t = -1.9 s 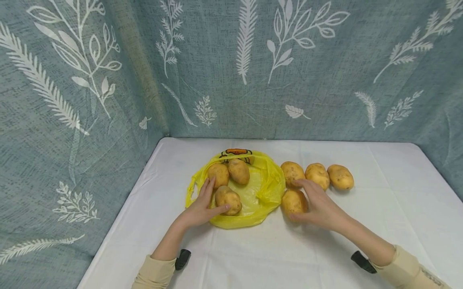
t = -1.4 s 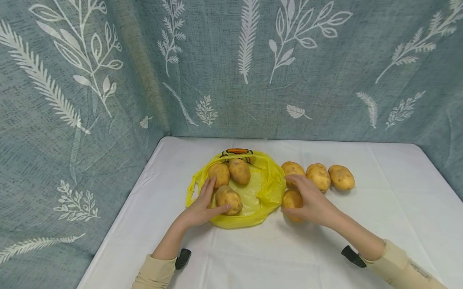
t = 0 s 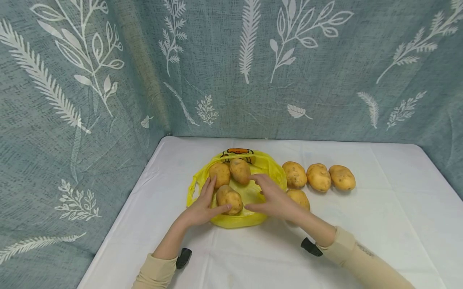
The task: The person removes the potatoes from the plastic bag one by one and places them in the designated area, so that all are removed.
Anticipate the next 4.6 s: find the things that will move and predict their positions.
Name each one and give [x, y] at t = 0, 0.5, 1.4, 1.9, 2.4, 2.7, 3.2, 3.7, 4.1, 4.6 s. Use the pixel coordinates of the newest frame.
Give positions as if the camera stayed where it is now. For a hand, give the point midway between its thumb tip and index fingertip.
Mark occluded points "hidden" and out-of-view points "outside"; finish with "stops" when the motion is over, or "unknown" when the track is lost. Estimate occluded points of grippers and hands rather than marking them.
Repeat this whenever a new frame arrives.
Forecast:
large yellow potato: [229, 200] [229, 200] [229, 199] [230, 198] [239, 194] [247, 191] [266, 186] [281, 183] [293, 184] [309, 187]
right hand: [237, 189] [228, 192] [221, 196] [221, 196] [230, 192] [238, 188] [256, 183] [270, 182] [283, 182] [298, 184]

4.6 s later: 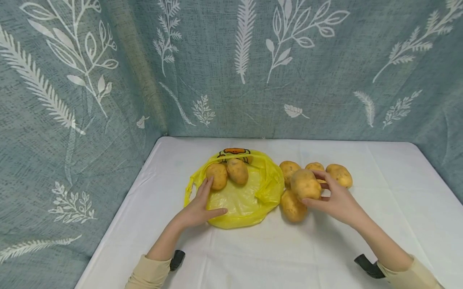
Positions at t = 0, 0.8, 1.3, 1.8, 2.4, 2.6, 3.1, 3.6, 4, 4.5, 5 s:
large yellow potato: [305, 186] [324, 192] [323, 200] [320, 204] [320, 203] [319, 203] [315, 204] stops
right hand: [295, 184] [312, 189] [311, 196] [309, 200] [309, 200] [309, 200] [311, 192] [300, 182] [279, 173] [255, 167] [240, 165]

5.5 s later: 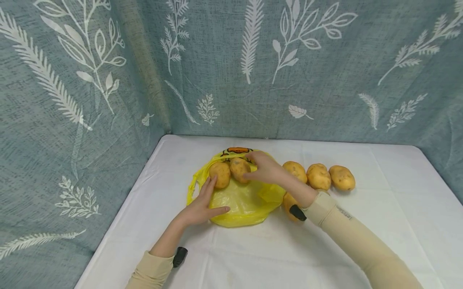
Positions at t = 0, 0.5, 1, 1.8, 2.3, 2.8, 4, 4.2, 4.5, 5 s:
oblong yellow potato: [240, 170] [240, 170] [239, 169] [241, 168] [251, 167] [262, 167] [304, 172] [313, 174] [323, 178] [341, 184]
right hand: [234, 164] [233, 168] [232, 167] [234, 168] [243, 167] [254, 166] [297, 172] [305, 174] [315, 177] [333, 182]

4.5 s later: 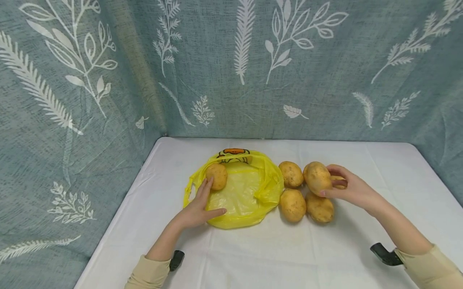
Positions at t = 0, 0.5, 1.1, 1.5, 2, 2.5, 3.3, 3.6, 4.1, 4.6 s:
oblong yellow potato: [318, 178] [337, 183] [348, 196] [348, 203] [345, 206] stops
right hand: [311, 177] [329, 182] [338, 193] [338, 201] [334, 204] [334, 204] [313, 179] [290, 173] [255, 165] [237, 166]

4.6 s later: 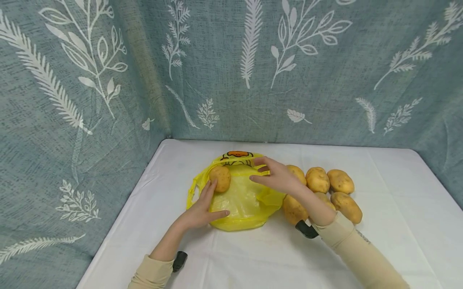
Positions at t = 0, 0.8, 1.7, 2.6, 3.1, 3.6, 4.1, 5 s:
round yellow potato: [220, 179] [220, 179] [220, 179] [222, 180] [232, 178] [247, 174] [267, 175] [314, 175]
right hand: [241, 168] [225, 173] [215, 177] [216, 177] [225, 176] [240, 173] [259, 173] [305, 175]

